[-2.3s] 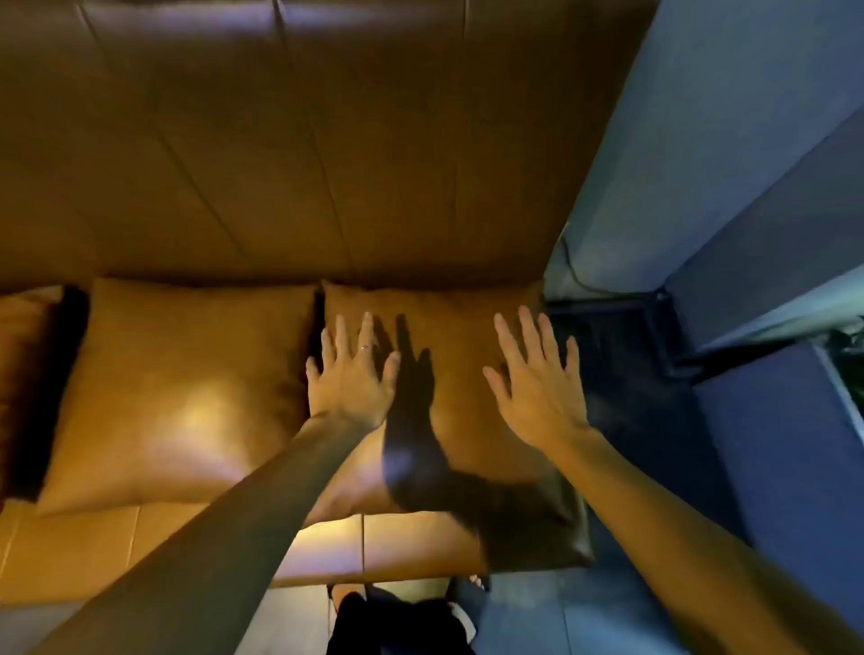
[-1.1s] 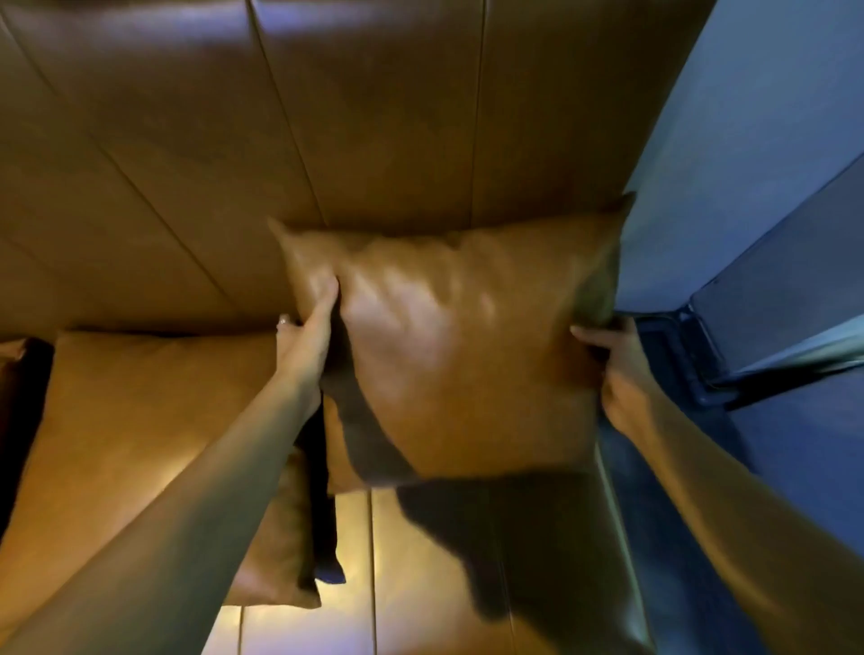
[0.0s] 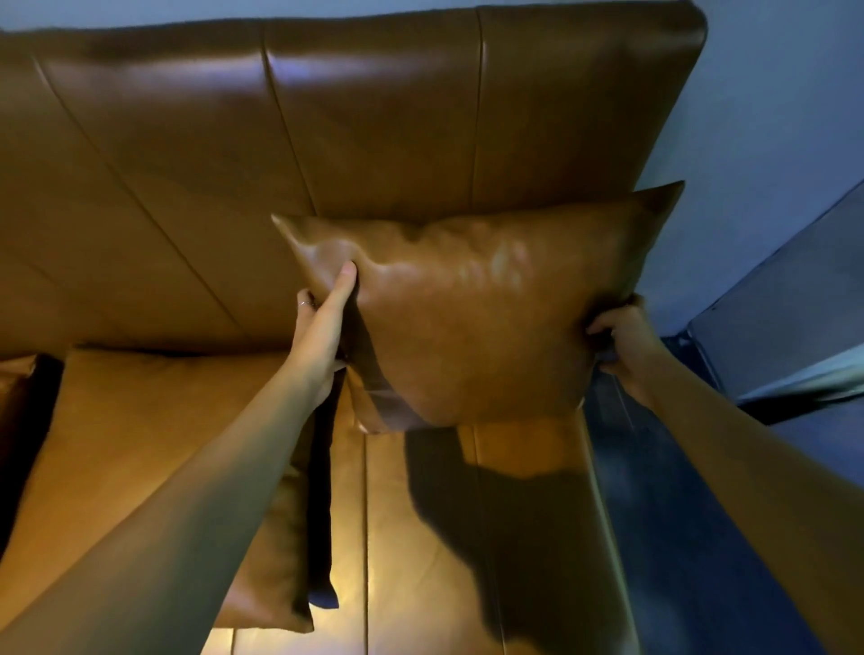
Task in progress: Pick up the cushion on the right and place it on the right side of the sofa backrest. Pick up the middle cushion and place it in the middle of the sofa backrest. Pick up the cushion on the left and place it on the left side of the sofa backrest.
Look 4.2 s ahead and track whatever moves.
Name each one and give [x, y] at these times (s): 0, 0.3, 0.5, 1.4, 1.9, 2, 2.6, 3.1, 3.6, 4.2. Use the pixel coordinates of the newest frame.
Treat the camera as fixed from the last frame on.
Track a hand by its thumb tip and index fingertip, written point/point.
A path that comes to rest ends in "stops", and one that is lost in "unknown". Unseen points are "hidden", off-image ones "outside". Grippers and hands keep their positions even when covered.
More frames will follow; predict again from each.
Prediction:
brown leather cushion: [155, 466] [155, 466] [155, 466] [161, 483] [109, 353] [116, 351] [132, 346] [175, 346] stops
orange-tan leather cushion: [13, 412] [13, 412] [13, 412] [13, 412] [13, 412] [13, 412] [13, 412] [13, 412] [13, 412] outside
left hand: [345, 268]/[306, 289] [327, 372]/[318, 379] [245, 393]/[246, 387] [70, 377]/[67, 402] outside outside outside outside outside outside
right hand: [584, 346]/[594, 315] [492, 421]/[501, 427] [373, 419]/[377, 419] [219, 383]/[297, 384] [170, 297]/[260, 272] [164, 288]/[258, 271] [164, 295]/[254, 270] [130, 341]/[151, 350] outside outside/[14, 402]

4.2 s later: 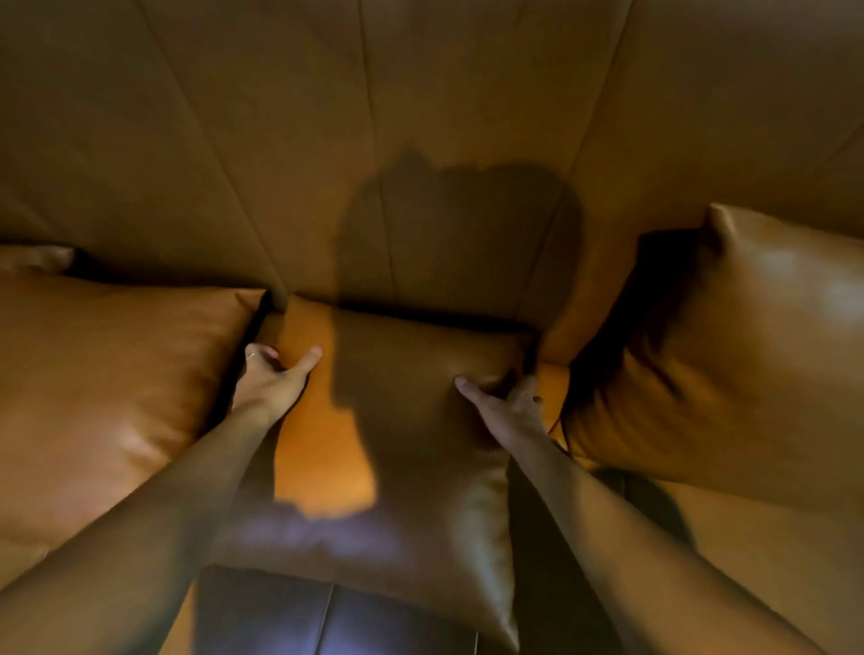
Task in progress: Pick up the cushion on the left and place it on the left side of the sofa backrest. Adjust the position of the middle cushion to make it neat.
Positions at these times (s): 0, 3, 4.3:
orange-tan leather cushion: [385, 452] [169, 287] [169, 287]
tan leather cushion: [95, 398] [92, 417] [111, 259]
left hand: [318, 346]/[280, 359] outside outside
right hand: [459, 379]/[520, 378] [108, 343]/[191, 335] [100, 255]/[199, 225]

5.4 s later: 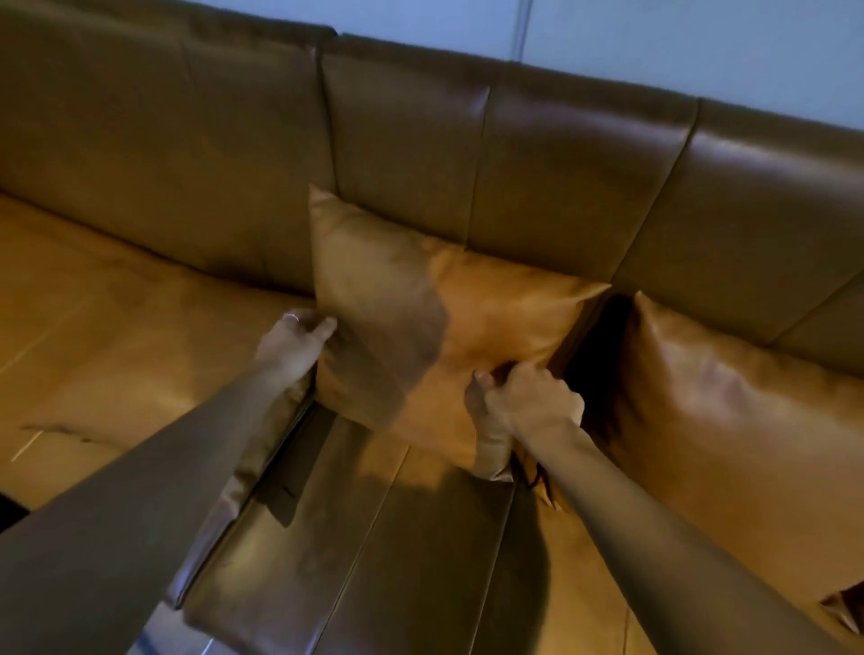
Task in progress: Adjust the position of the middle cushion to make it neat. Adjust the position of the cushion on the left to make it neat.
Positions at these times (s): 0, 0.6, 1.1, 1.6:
tan leather cushion: [169, 371] [169, 371] [205, 372] [173, 256]
left hand: [329, 315]/[312, 314] [143, 324]/[125, 318] unknown
right hand: [470, 365]/[505, 385] [218, 349]/[268, 355] [261, 328]/[321, 355] [222, 284]/[287, 275]

